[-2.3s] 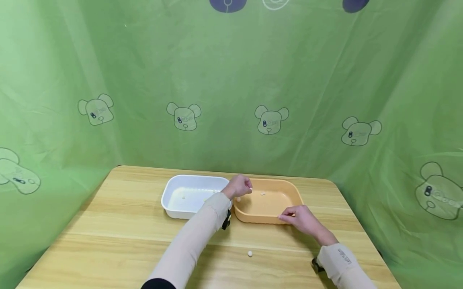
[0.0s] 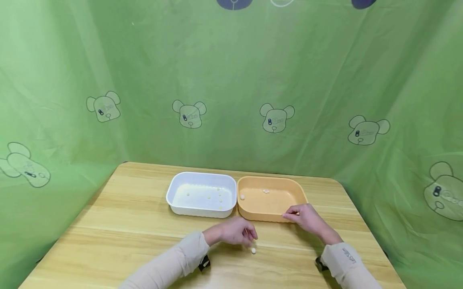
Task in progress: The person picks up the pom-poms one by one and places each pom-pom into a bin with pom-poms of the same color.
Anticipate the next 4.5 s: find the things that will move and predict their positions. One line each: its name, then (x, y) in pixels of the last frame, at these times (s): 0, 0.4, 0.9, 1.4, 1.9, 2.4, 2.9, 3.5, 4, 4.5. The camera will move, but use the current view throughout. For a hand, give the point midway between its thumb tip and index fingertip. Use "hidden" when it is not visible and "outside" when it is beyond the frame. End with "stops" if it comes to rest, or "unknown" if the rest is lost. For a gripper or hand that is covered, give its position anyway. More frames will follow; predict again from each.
small white pom-pom: (253, 250) (253, 250) (253, 250) (255, 250) (255, 248) (253, 224) (246, 208) (247, 197) (250, 190) (253, 187)
left hand: (264, 241) (266, 246) (267, 247) (267, 250) (266, 249) (265, 225) (259, 208) (259, 197) (262, 191) (266, 188)

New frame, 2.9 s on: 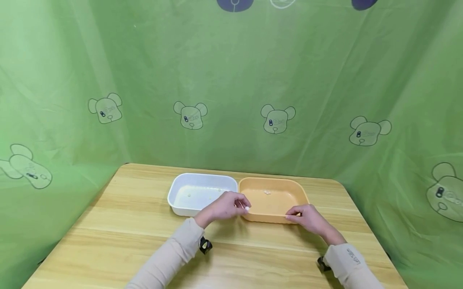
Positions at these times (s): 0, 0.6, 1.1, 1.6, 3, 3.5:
small white pom-pom: (247, 209) (248, 198) (251, 191) (254, 188) (255, 188) (257, 204)
left hand: (260, 209) (260, 198) (263, 192) (267, 189) (267, 190) (265, 185)

